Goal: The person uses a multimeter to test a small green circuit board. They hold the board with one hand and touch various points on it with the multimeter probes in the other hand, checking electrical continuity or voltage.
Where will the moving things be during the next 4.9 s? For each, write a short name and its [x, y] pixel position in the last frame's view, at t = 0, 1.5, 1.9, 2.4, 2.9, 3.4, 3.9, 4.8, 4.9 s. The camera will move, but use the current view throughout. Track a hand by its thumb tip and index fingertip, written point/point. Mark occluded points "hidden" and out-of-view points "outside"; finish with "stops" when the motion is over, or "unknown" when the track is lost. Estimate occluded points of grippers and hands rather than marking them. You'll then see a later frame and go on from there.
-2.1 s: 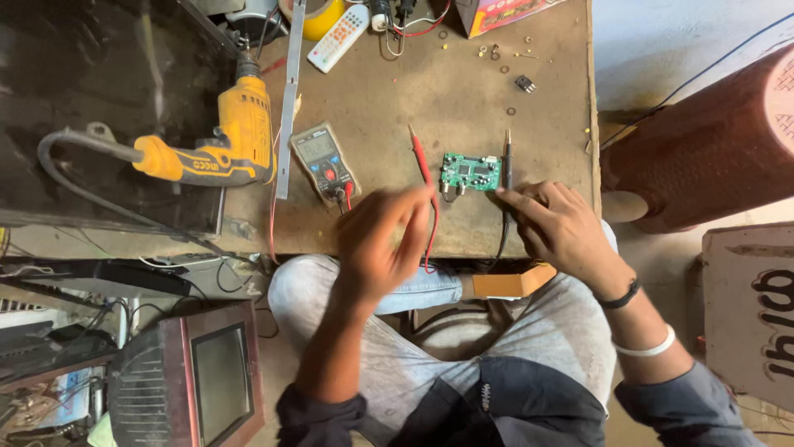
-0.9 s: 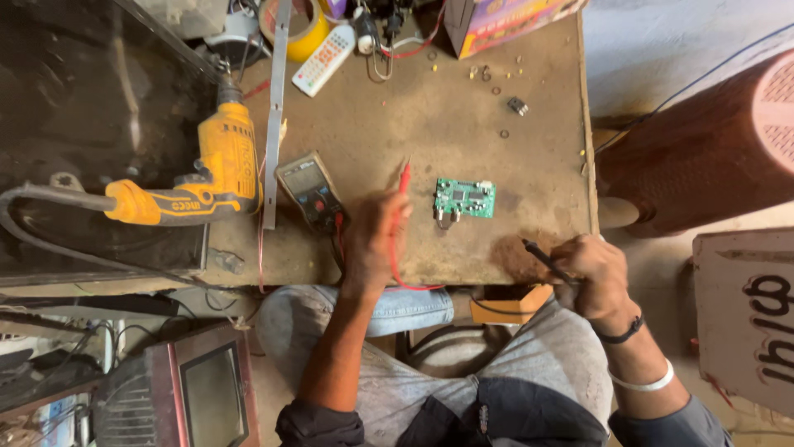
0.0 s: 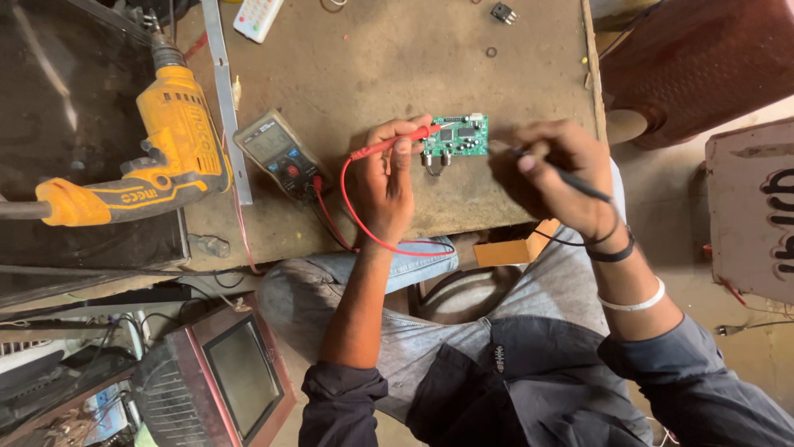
small green circuit board: [454, 137] [468, 158] stops
red multimeter probe: [397, 142] [422, 148] [419, 146] [407, 143] [415, 146] stops
black multimeter probe: [564, 176] [543, 177] [541, 175] stops
left hand: [404, 140]/[413, 129] [431, 145]/[443, 135] [428, 143]/[441, 140] [416, 139]/[429, 133] [421, 142]/[434, 140] [419, 141]/[432, 140] [421, 142]/[432, 142] stops
right hand: [525, 160]/[523, 141] [512, 164]/[509, 148] [511, 164]/[508, 148] [507, 167]/[504, 151] [507, 167]/[504, 152] [508, 166]/[505, 150] [506, 166]/[504, 150] [501, 160]/[492, 142] [499, 159]/[492, 140]

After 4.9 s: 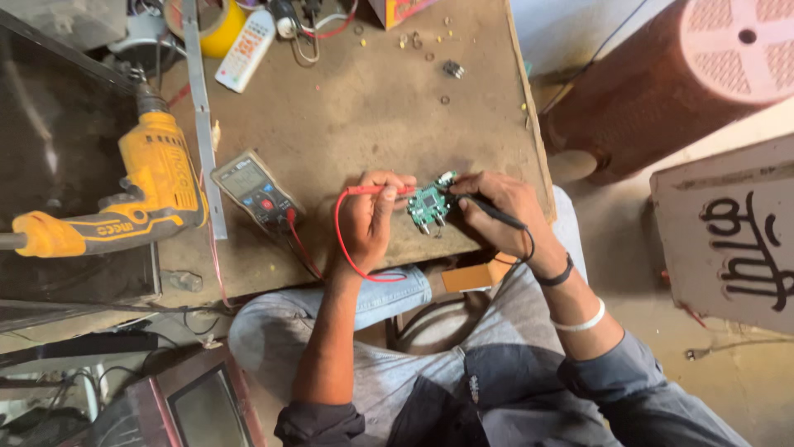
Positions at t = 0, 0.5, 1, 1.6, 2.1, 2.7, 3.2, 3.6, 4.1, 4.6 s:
red multimeter probe: [380, 190] [385, 194] [395, 197] [387, 197] [381, 196] [372, 201] stops
black multimeter probe: [491, 211] [489, 214] [484, 218] [504, 210] [493, 224] [499, 240] [499, 240] [488, 253] [494, 249] [490, 246]
left hand: [389, 187]/[399, 186] [396, 190]/[405, 189] [412, 194]/[411, 189] [405, 194]/[409, 191] [400, 193]/[404, 188] [389, 196]/[394, 195] stops
right hand: [456, 198]/[448, 180] [451, 201]/[444, 184] [446, 209]/[451, 188] [466, 189]/[473, 179] [452, 207]/[460, 190] [466, 227]/[475, 219] [466, 227]/[473, 223] [459, 235]/[464, 224] [460, 233]/[468, 222] [457, 231]/[462, 221]

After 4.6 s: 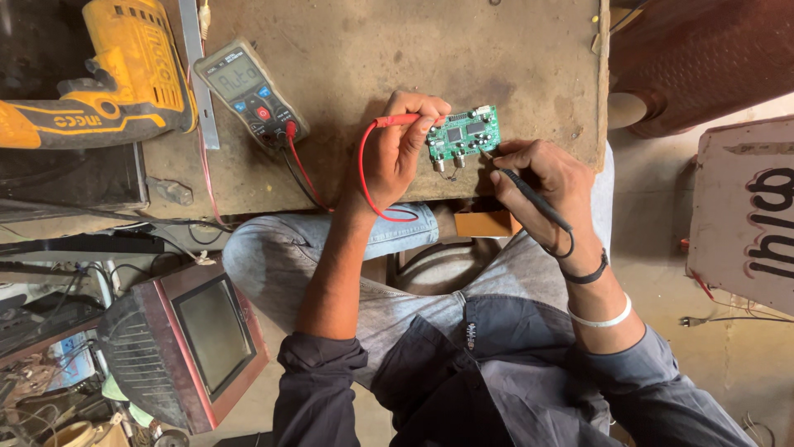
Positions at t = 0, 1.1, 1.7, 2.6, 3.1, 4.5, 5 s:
small green circuit board: [463, 133] [469, 145] [497, 135] [508, 111] [504, 115] [489, 126] [488, 124]
red multimeter probe: [407, 119] [416, 121] [409, 126] [432, 143] [437, 146] [437, 153] [433, 153]
black multimeter probe: [533, 197] [523, 169] [564, 155] [569, 150] [538, 148] [562, 165] [544, 164]
left hand: [428, 120]/[436, 115] [435, 121]/[442, 119] [427, 123]/[434, 121] [459, 136]/[465, 108] [467, 141]/[469, 107] [468, 147]/[477, 118] [468, 146]/[475, 117]
right hand: [499, 174]/[507, 163] [485, 167]/[499, 138] [521, 138]/[539, 131] [530, 133]/[545, 115] [511, 154]/[528, 111] [528, 152]/[537, 132] [512, 156]/[513, 131]

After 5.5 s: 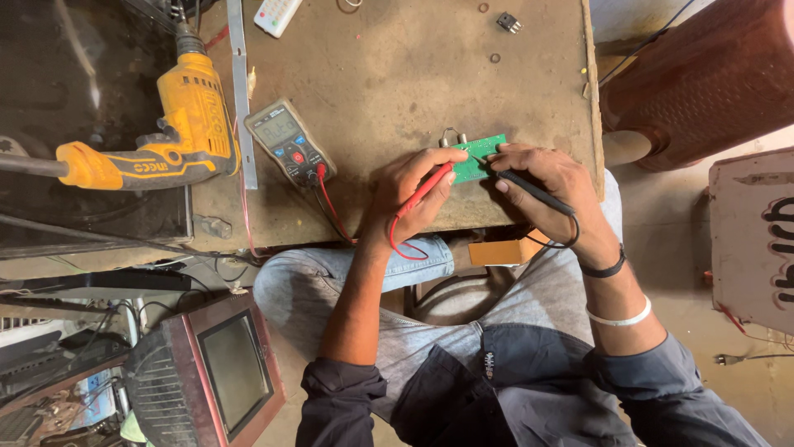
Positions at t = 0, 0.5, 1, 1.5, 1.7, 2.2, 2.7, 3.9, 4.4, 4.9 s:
black multimeter probe: [536, 191] [534, 189] [535, 190] [535, 190] [538, 187] [532, 190] [528, 190] [533, 186] [532, 186] [551, 182]
right hand: [500, 186]/[502, 169] [497, 184]/[500, 165] [498, 183]/[499, 164] [498, 184]/[499, 165] [501, 180]/[501, 162] [497, 182]/[498, 162] [493, 184]/[492, 161] [499, 177]/[500, 156] [497, 178]/[499, 159] [517, 161]/[518, 151]

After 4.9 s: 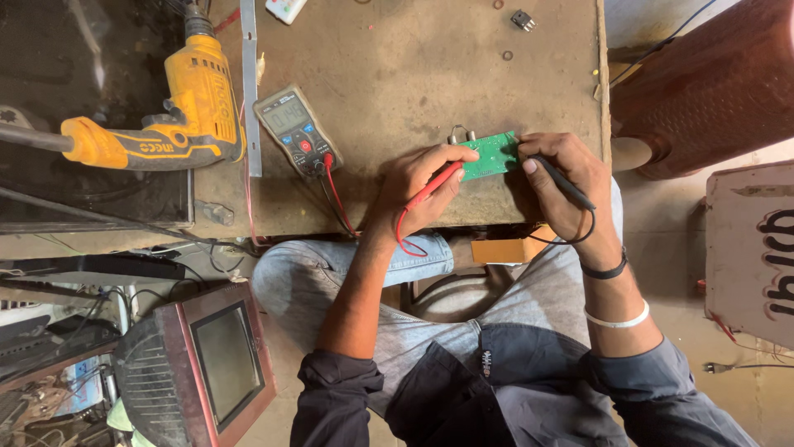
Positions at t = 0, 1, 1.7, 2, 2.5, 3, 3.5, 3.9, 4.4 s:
right hand: [527, 160]/[528, 150] [524, 159]/[528, 151] [522, 166]/[525, 157] [520, 167]/[522, 155] [521, 169]/[522, 157] [517, 173]/[516, 160] [519, 173]/[516, 162] [526, 167]/[527, 160] [522, 173]/[517, 164]

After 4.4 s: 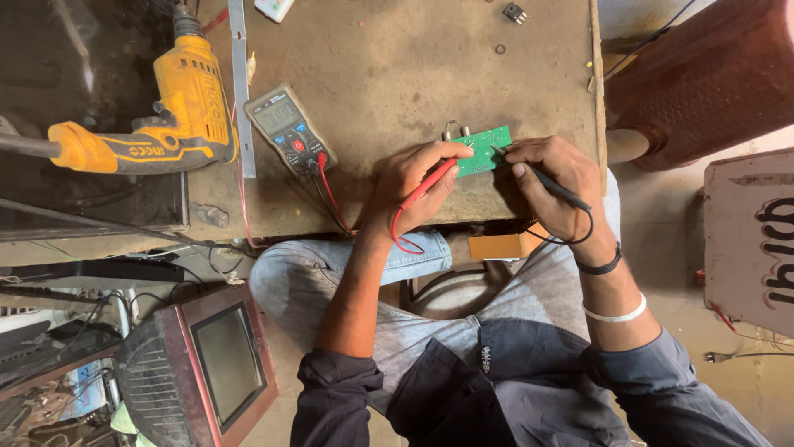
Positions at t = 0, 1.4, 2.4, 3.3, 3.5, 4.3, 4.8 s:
black multimeter probe: [555, 186] [556, 187] [564, 198] [571, 193] stops
right hand: [519, 167]/[514, 159] [521, 165]/[518, 158] [522, 179]/[520, 176] [532, 171]/[527, 169] [533, 171]/[529, 170] [546, 162]/[540, 159] [540, 160]/[537, 159]

